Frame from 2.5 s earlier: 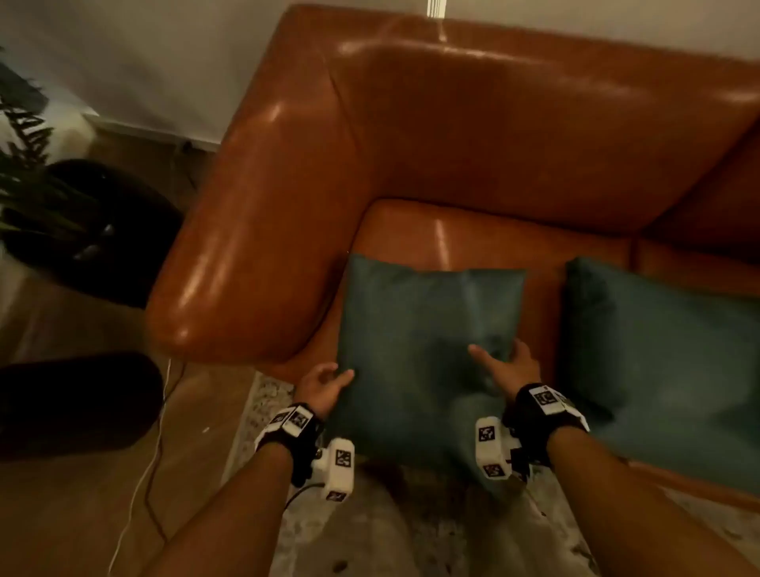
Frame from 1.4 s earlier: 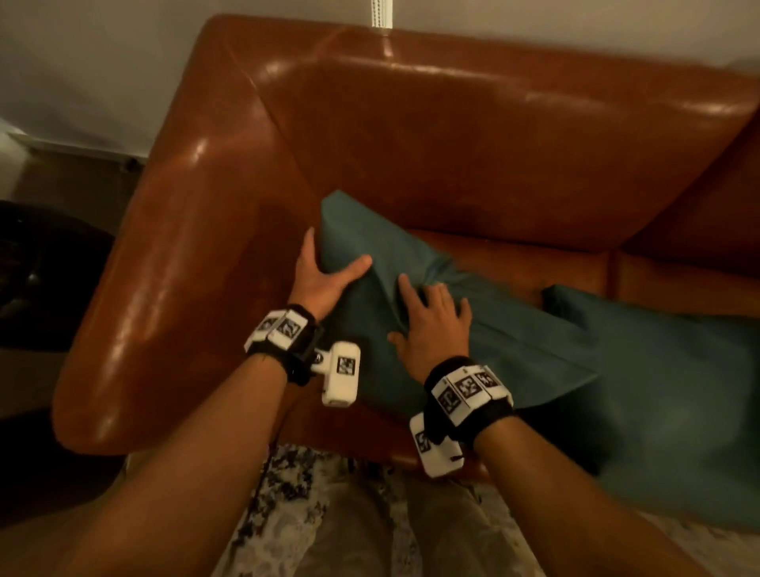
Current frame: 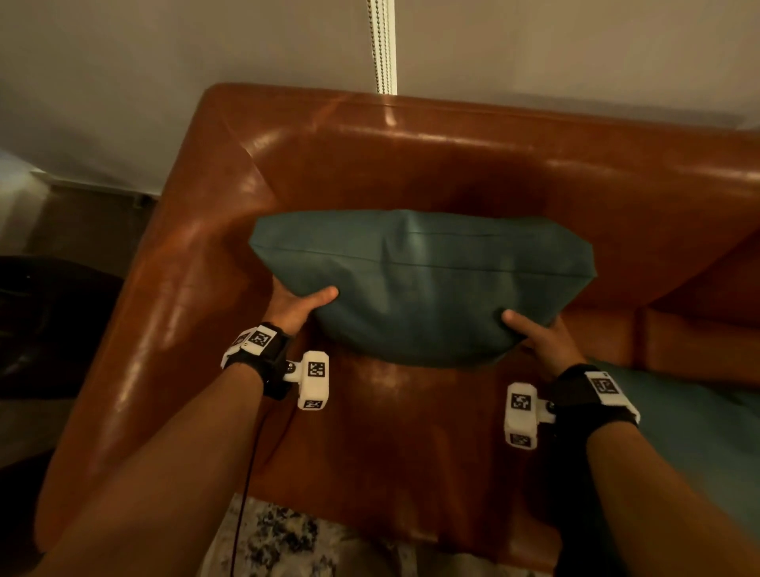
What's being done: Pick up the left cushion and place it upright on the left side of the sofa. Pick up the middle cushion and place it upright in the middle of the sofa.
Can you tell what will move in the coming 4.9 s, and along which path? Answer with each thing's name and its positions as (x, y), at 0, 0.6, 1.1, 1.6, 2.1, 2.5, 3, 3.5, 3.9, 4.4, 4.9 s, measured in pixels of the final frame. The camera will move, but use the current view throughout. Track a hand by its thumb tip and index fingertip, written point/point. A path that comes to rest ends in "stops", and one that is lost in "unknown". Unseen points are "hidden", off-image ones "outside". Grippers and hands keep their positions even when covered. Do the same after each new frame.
teal cushion: (683, 446) (683, 446) (683, 446) (683, 446) (683, 446) (692, 493) (721, 505) outside (739, 325) (720, 319) (716, 315)
left hand: (344, 290)/(308, 261) (356, 262)/(308, 244) (374, 398)/(366, 377) (501, 542)/(497, 526) (660, 496)/(630, 475) (673, 439)/(589, 413) (711, 475)/(631, 436) (727, 402)/(657, 351) (716, 354)/(617, 317) (685, 358)/(615, 321) (698, 377)/(610, 360)
right hand: (505, 305)/(521, 285) (509, 282)/(533, 279) (501, 394)/(523, 383) outside outside outside outside outside outside outside outside

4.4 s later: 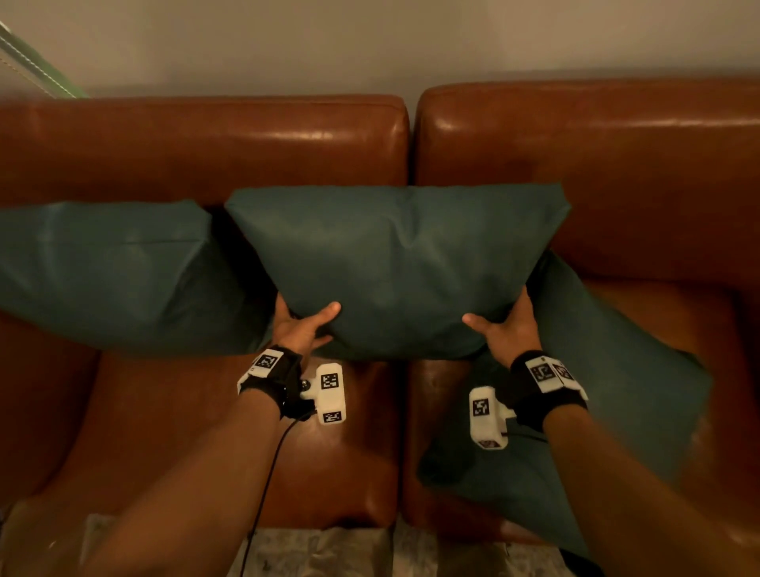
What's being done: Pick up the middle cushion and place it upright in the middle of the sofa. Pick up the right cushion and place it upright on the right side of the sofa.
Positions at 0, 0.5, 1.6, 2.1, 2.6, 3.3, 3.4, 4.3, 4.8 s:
teal cushion: (576, 399) (576, 399) (675, 364) (677, 322) (676, 283) (634, 275) (633, 274) (678, 274) (683, 278)
left hand: (336, 309)/(297, 284) (335, 323)/(286, 321) (636, 404)/(554, 374) (691, 354)/(578, 310) (652, 304)/(569, 268) (646, 326)/(549, 283) (650, 327)/(554, 284) (708, 331)/(610, 282) (645, 345)/(587, 311)
right hand: (463, 316)/(502, 276) (489, 320)/(513, 284) outside outside outside outside outside outside outside

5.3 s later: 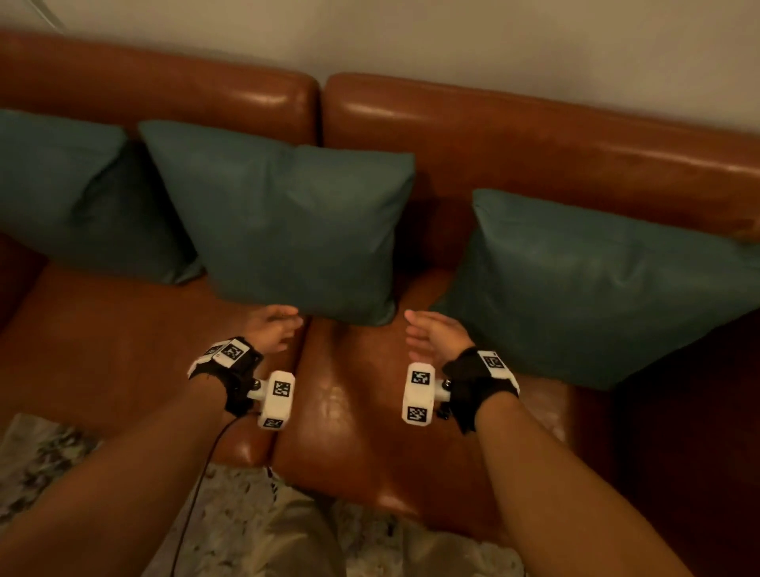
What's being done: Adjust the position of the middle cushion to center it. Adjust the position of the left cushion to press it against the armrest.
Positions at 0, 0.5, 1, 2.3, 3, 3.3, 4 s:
teal cushion: (77, 196) (77, 196) (77, 196) (77, 196) (94, 191) (103, 188) (111, 193)
teal cushion: (289, 222) (294, 220) (299, 221) (314, 227) stops
left hand: (301, 324)/(299, 312) (204, 212)/(182, 209) (215, 205)/(211, 207) (181, 276)/(185, 279) outside outside outside
right hand: (404, 317)/(408, 317) (319, 235)/(390, 234) (332, 237)/(379, 235) (282, 322)/(310, 325) (39, 215)/(147, 196) (53, 206)/(134, 189) (65, 194)/(138, 192)

